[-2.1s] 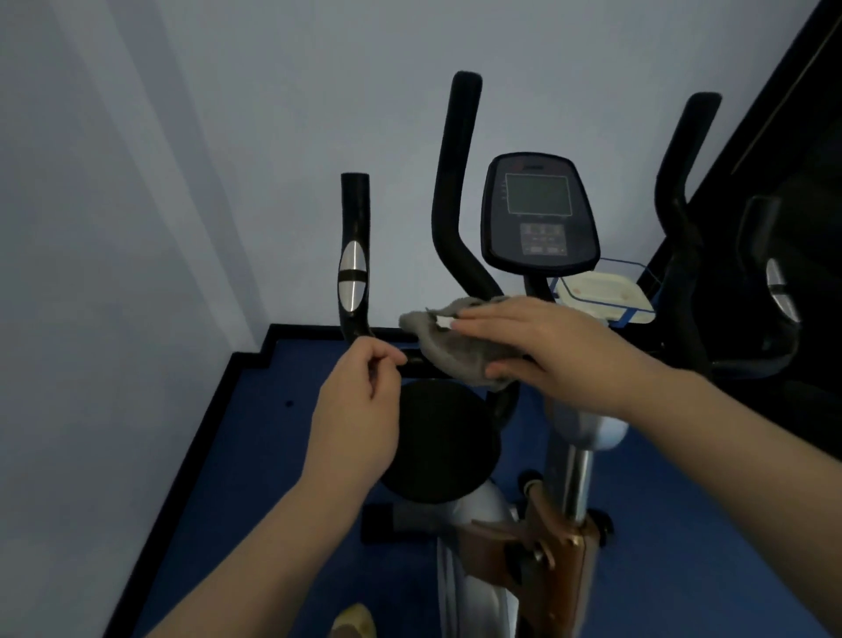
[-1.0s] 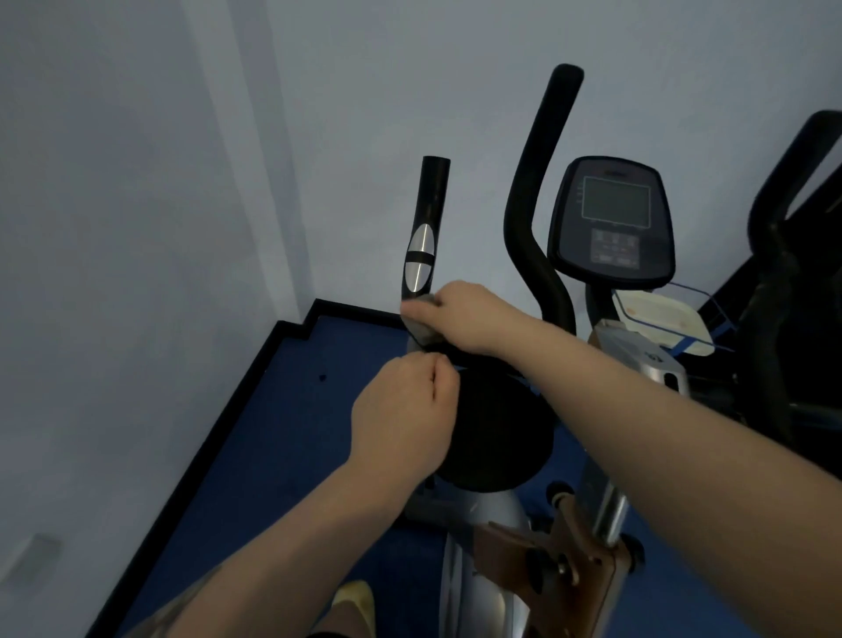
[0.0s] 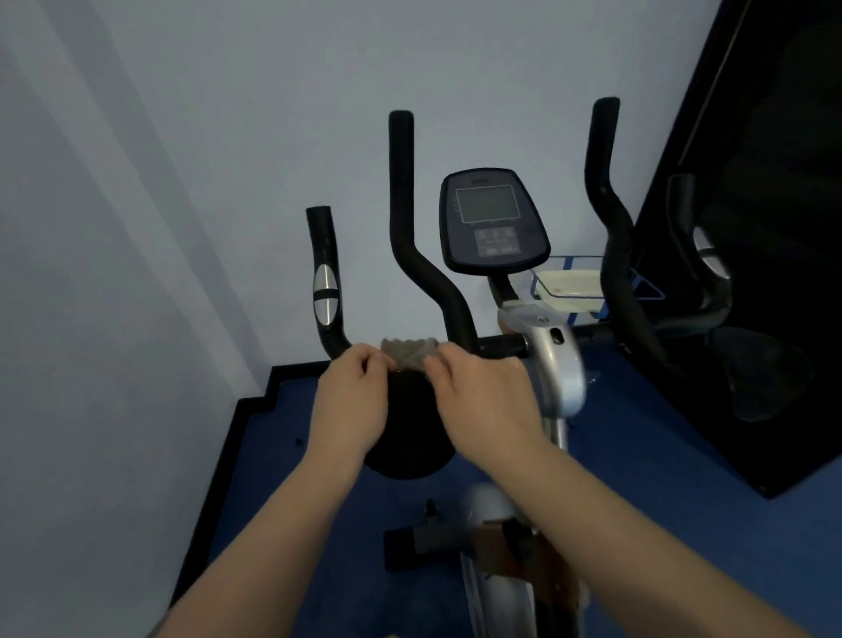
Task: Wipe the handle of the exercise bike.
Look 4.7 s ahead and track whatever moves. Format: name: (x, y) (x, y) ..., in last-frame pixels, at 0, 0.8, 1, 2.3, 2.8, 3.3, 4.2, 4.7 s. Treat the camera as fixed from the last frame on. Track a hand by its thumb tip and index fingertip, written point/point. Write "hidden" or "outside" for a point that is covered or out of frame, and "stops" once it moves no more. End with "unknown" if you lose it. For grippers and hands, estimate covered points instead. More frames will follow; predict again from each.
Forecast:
grey cleaning cloth: (410, 354) hidden hidden (394, 368) (388, 395) (379, 342) (503, 358) (470, 301)
left hand: (374, 353)/(398, 362) (365, 357)/(390, 361) (362, 359)/(384, 357) (381, 353)/(423, 370) (393, 354)/(427, 370) (365, 331)/(405, 356) (434, 342)/(432, 343) (426, 337)/(428, 334)
right hand: (432, 343)/(437, 370) (421, 359)/(420, 364) (402, 348)/(404, 353) (395, 377)/(397, 377) (390, 403)/(382, 405) (378, 367)/(380, 346) (488, 324)/(484, 315) (481, 282)/(483, 301)

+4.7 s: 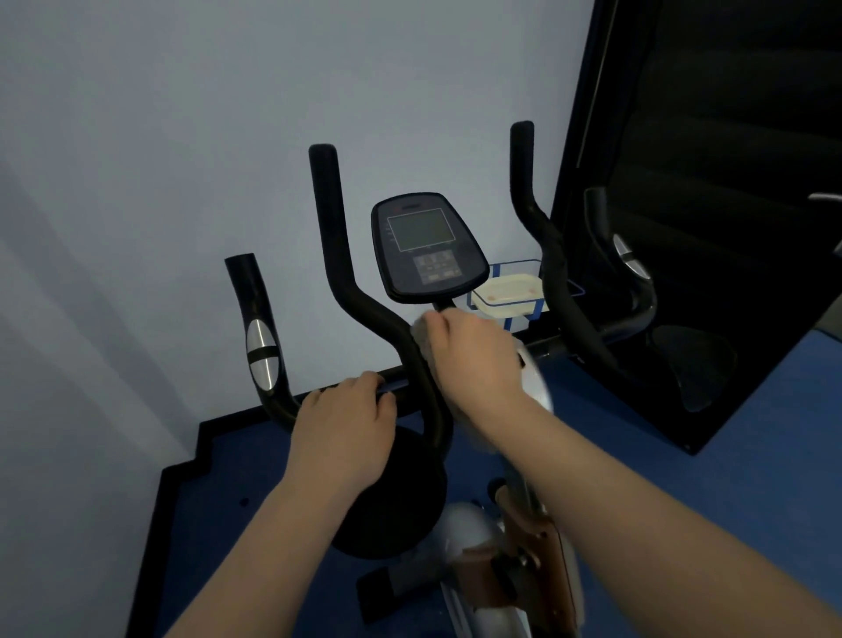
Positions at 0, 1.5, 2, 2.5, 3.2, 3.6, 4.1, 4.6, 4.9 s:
grey cleaning cloth: (426, 337) (499, 377) (454, 338) (425, 261) (438, 225) (439, 242) (426, 234) (415, 269) (421, 238)
left hand: (387, 384)/(386, 378) (372, 384)/(378, 377) (378, 355)/(388, 334) (384, 278)/(385, 297) stops
right hand: (435, 316)/(439, 335) (490, 333)/(486, 335) (449, 345)/(448, 357) (425, 223)/(421, 222) (415, 219)/(417, 191) (423, 218)/(433, 190) (395, 236)/(400, 202) (399, 278)/(383, 242) (396, 239)/(394, 209)

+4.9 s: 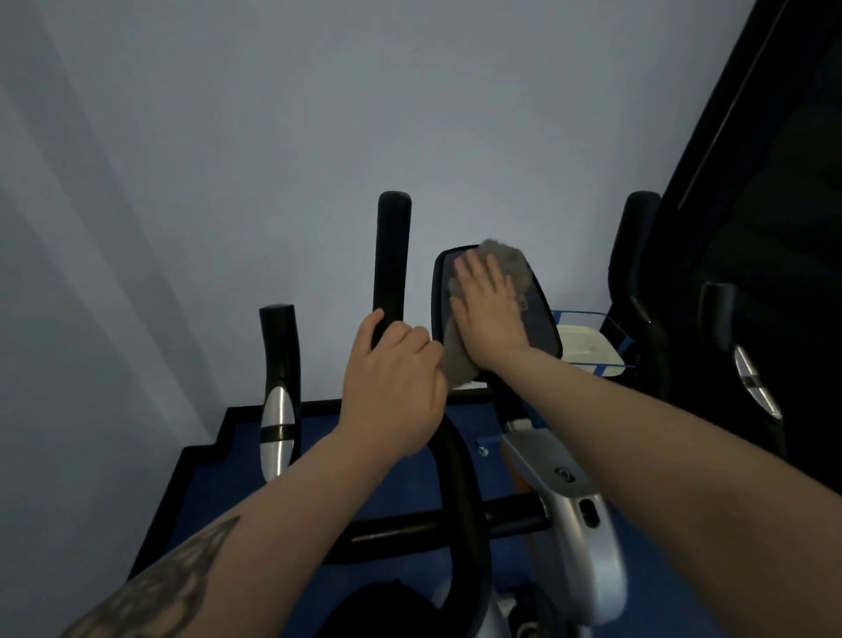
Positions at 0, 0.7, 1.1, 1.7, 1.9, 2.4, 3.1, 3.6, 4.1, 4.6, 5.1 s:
grey cleaning cloth: (487, 300) (436, 421) (384, 498) (344, 524) (313, 511) (295, 484) (287, 310) (255, 307) (282, 370) (319, 540) (350, 531)
left hand: (433, 361)/(427, 374) (380, 488)/(416, 488) (306, 543)/(332, 507) (276, 568)/(280, 486) (272, 559)/(273, 490) (242, 458)/(254, 404) (232, 374)/(260, 327) (239, 409)/(264, 358) (221, 426)/(245, 401) (246, 462)/(261, 443) (279, 499)/(296, 473)
right hand: (457, 297)/(461, 261) (432, 416)/(433, 388) (371, 547)/(330, 495) (333, 548)/(342, 521) (290, 508)/(311, 510) (301, 447)/(309, 458) (277, 297)/(295, 289) (250, 325)/(252, 317) (259, 341)/(293, 342) (302, 549)/(335, 523) (329, 540)/(351, 538)

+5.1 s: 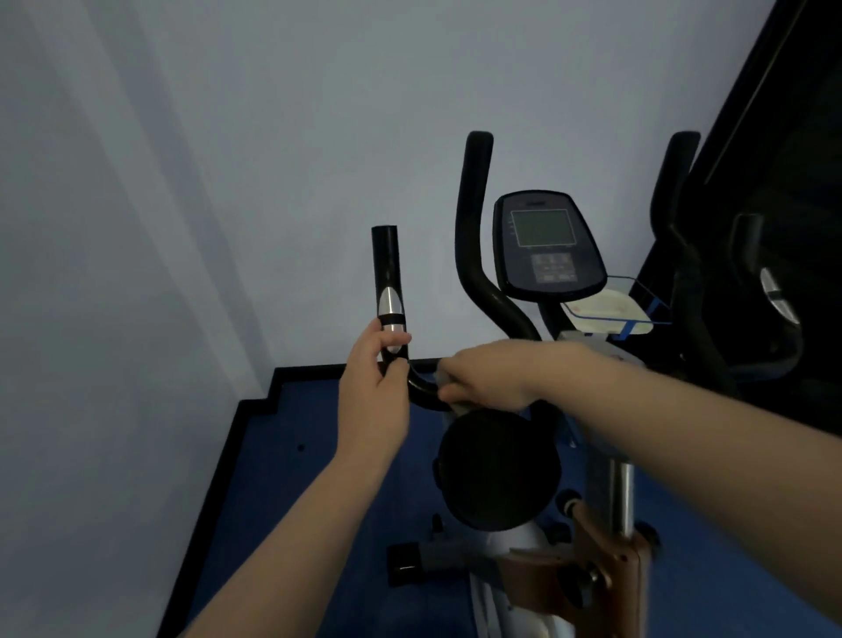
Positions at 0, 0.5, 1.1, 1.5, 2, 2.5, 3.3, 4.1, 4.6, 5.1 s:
grey cleaning cloth: (450, 388) (549, 292) (494, 291) (532, 337) (559, 342) (565, 359) (511, 393) (493, 406) (521, 437) (563, 412)
left hand: (400, 359)/(416, 337) (466, 367)/(462, 344) (463, 370)/(475, 360) (464, 373)/(475, 364) (466, 375)/(477, 365) (463, 374)/(477, 365) (445, 402)/(475, 416) (441, 401)/(466, 429) stops
right hand: (435, 393)/(450, 394) (567, 243)/(554, 253) (488, 327)/(484, 273) (530, 353)/(533, 307) (563, 341)/(546, 315) (566, 365)/(551, 350) (504, 397)/(502, 415) (501, 389)/(503, 404) (532, 422)/(523, 418) (574, 352)/(571, 365)

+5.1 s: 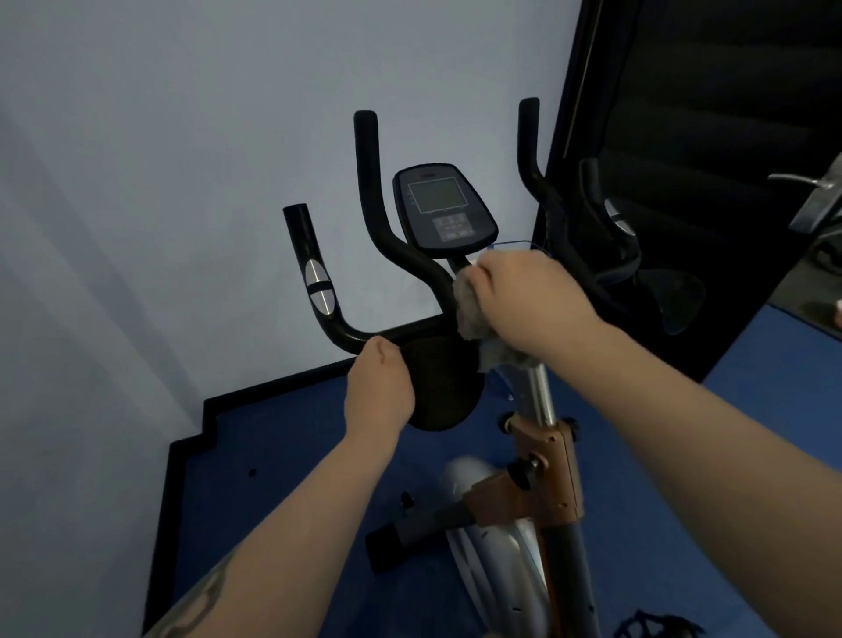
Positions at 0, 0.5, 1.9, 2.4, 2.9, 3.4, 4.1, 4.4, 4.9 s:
grey cleaning cloth: (478, 320) (407, 330) (434, 311) (400, 269) (372, 215) (363, 201) (361, 173) (359, 196) (310, 245)
left hand: (380, 342)/(404, 362) (390, 345)/(418, 344) (380, 276)/(396, 276) (344, 238)/(361, 231) (324, 201)/(337, 195) (315, 213)/(329, 208) (313, 208)/(326, 204) (289, 193)/(296, 190) (282, 253)/(292, 232)
right hand: (474, 268)/(475, 283) (399, 349)/(391, 317) (437, 257)/(436, 275) (386, 231)/(392, 230) (370, 176)/(382, 178) (357, 180)/(372, 164) (359, 158)/(376, 147) (358, 175)/(377, 167) (304, 250)/(310, 245)

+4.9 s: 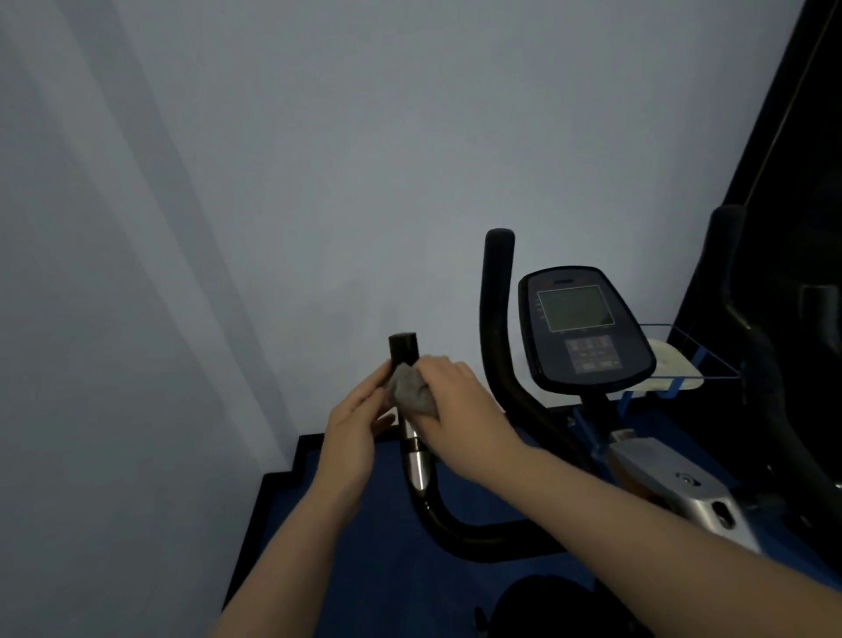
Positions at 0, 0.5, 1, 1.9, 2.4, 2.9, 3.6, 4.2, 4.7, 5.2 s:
grey cleaning cloth: (412, 392) (423, 357) (412, 408) (503, 399) (548, 446) (420, 454) (391, 442) (431, 556) (517, 496) (613, 491)
left hand: (380, 387)/(395, 359) (384, 377)/(393, 347) (376, 371)/(402, 352) (461, 376)/(477, 346) (482, 453)/(495, 421) (390, 429)/(412, 408) (403, 356)/(428, 331) (414, 366)/(432, 345) (468, 432)/(475, 396) (547, 498)/(556, 492)
right hand: (404, 397)/(411, 392) (411, 352)/(413, 326) (409, 383)/(419, 392) (511, 387)/(529, 393) (557, 436)/(548, 407) (407, 426)/(422, 432) (397, 369)/(420, 351) (406, 534)/(445, 507) (513, 486)/(512, 490) (588, 512)/(574, 488)

